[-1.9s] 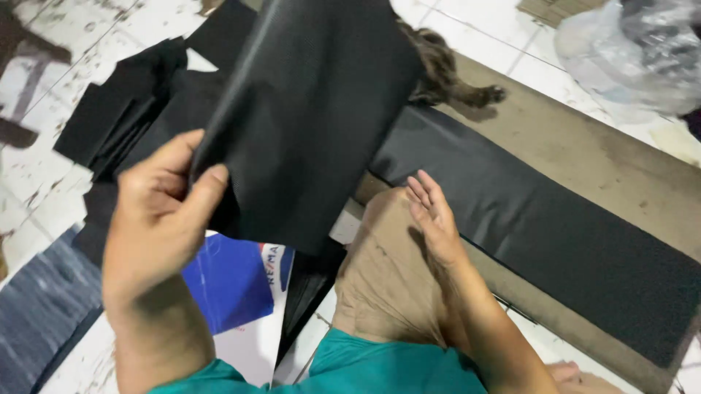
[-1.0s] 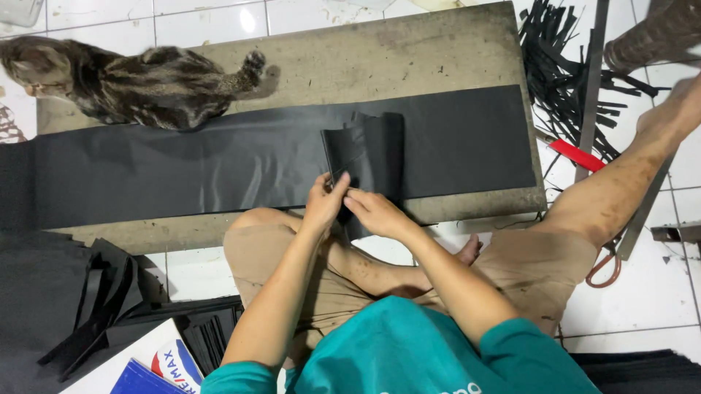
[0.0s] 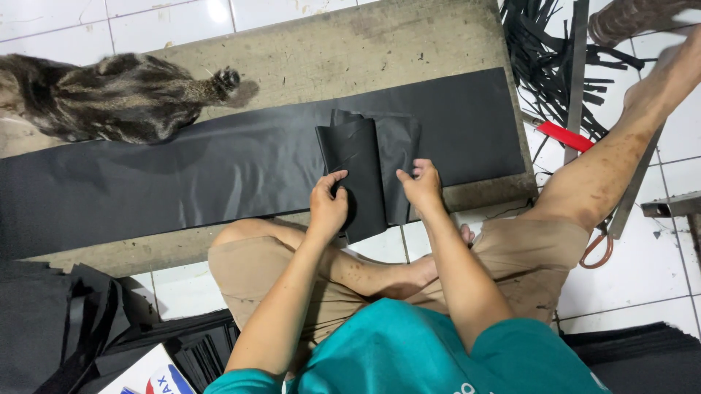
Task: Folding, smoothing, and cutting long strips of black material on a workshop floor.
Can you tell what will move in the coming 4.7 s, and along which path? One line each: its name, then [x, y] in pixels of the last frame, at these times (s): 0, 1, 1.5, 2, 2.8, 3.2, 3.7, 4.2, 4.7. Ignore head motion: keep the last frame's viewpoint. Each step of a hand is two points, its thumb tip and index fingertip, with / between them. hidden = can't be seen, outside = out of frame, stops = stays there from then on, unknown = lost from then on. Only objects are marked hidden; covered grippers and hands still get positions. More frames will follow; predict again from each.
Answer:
long black fabric strip: [367, 170] [368, 159] [324, 171] [312, 159] [294, 166] stops
left hand: [341, 192]/[349, 173] [378, 181]/[372, 181] [271, 174]/[272, 171] [213, 174]/[211, 167] [223, 169]/[204, 157] [403, 161]/[374, 159] [391, 166]/[382, 167] [241, 172]/[234, 169] [238, 177]/[230, 173]
right hand: [399, 174]/[415, 165] [401, 174]/[408, 160] [399, 165]/[402, 164] [441, 142]/[447, 139] [437, 143]/[440, 140] [416, 143]/[418, 142] [399, 147]/[398, 146] [447, 140]/[454, 132] [454, 139]/[458, 132]

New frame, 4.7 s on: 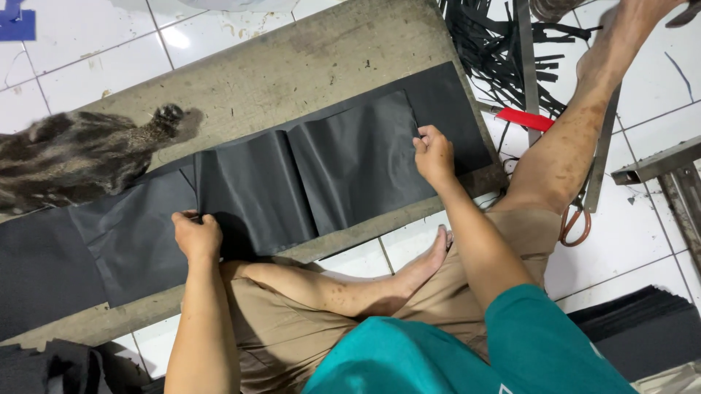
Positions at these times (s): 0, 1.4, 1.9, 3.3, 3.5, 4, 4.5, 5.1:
long black fabric strip: [261, 195] [258, 190] [278, 188] [275, 188] [276, 189] [296, 173] [308, 170] [314, 164]
left hand: [202, 217]/[193, 214] [177, 198]/[142, 186] [305, 134]/[291, 125] [294, 143]/[281, 129] [291, 141]/[281, 129] [322, 119]/[314, 111] [331, 116]/[322, 110] [336, 195]/[290, 171]
right hand: [416, 143]/[419, 135] [417, 139]/[419, 132] [420, 135]/[420, 135] [421, 132]/[423, 132] [424, 132]/[425, 132] [462, 108]/[462, 111] [467, 104]/[470, 104] [380, 139]/[378, 115]

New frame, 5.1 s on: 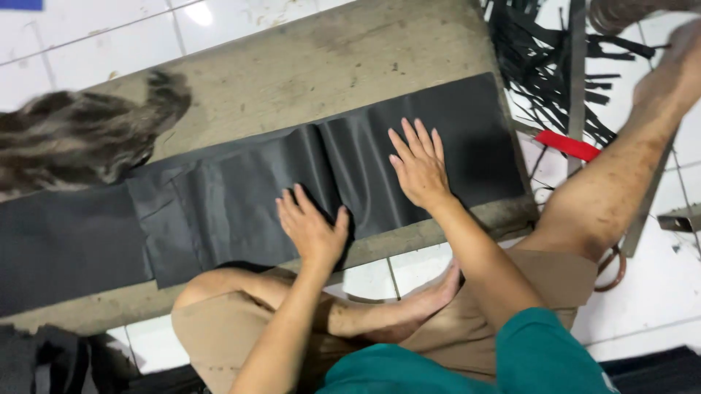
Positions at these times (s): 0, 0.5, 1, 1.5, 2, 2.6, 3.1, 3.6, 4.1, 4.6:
long black fabric strip: [323, 181] [308, 191] [291, 197] [220, 215] [206, 214] [231, 207] [234, 204] [233, 207] [237, 208] [232, 208]
left hand: [344, 214]/[298, 186] [232, 236]/[218, 219] [144, 250]/[123, 251] outside outside [142, 281]/[145, 293] [141, 273]/[150, 286] [137, 287]/[145, 297] [146, 279]/[153, 289] [148, 278]/[159, 288]
right hand: [395, 158]/[394, 133] [376, 169]/[381, 139] [378, 170]/[383, 140] [382, 166]/[385, 137] [384, 161]/[388, 133] [383, 161]/[388, 134] [383, 161]/[387, 132] stops

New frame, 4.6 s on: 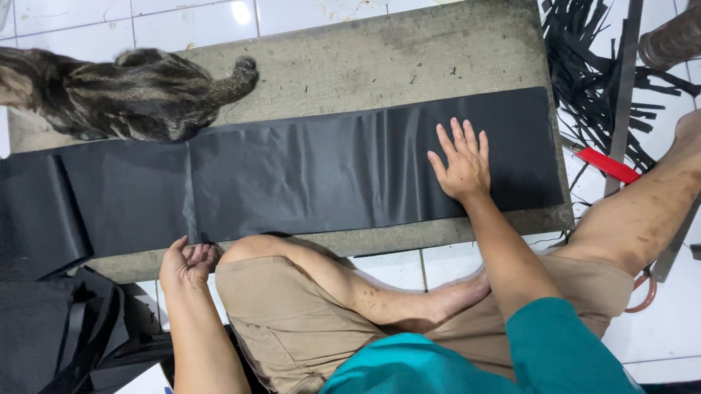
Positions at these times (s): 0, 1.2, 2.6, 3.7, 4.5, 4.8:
long black fabric strip: [279, 177] [280, 177] [277, 179] [280, 179] [298, 181] [292, 186]
left hand: [185, 233]/[190, 247] [186, 227]/[191, 239] [164, 232]/[145, 253] [156, 211]/[141, 245] [191, 227]/[183, 241] [187, 229]/[181, 244]
right hand: [431, 154]/[439, 129] [429, 153]/[438, 127] [435, 154]/[440, 130] [436, 150]/[441, 124] [555, 161]/[560, 153] [554, 162]/[561, 153]

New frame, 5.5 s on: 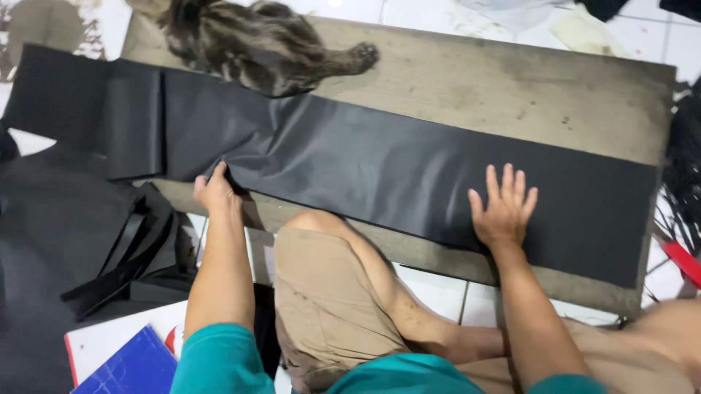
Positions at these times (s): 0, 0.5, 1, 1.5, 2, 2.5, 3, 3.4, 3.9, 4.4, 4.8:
long black fabric strip: [345, 159] [334, 154] [330, 155] [329, 154] [339, 149] [309, 152] [308, 154] [305, 150] [302, 147] stops
left hand: [219, 161]/[210, 172] [209, 161]/[197, 171] [206, 157]/[186, 163] [205, 153]/[169, 167] [191, 157]/[187, 168] [111, 143]/[111, 156] [94, 159]/[79, 166] [97, 155]/[89, 156] [184, 103]/[163, 86] [241, 91]/[235, 90] [220, 132]/[204, 133]
right hand: [472, 192]/[490, 169] [478, 190]/[496, 167] [479, 189]/[497, 165] [479, 191]/[496, 165] [321, 170]/[316, 143] stops

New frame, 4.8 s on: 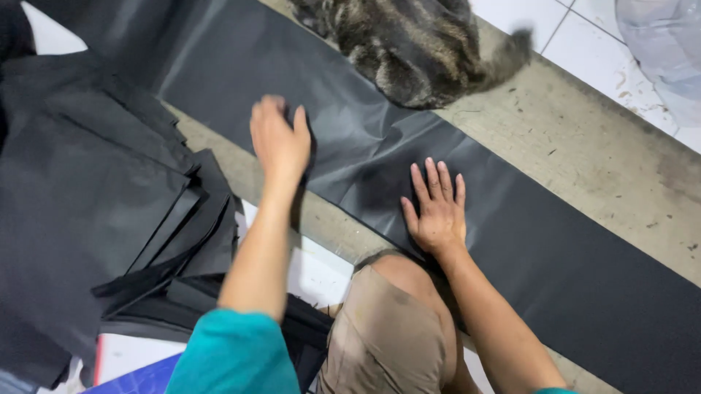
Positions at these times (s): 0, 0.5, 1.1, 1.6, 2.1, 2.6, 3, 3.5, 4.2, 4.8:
left hand: [304, 112]/[285, 106] [321, 173]/[310, 174] [295, 146]/[252, 145] [262, 128]/[255, 130] [383, 114]/[378, 94] [378, 119]/[369, 95] [384, 125]/[382, 98] [389, 95]/[381, 96] [342, 126]/[325, 85] [292, 150]/[257, 147]

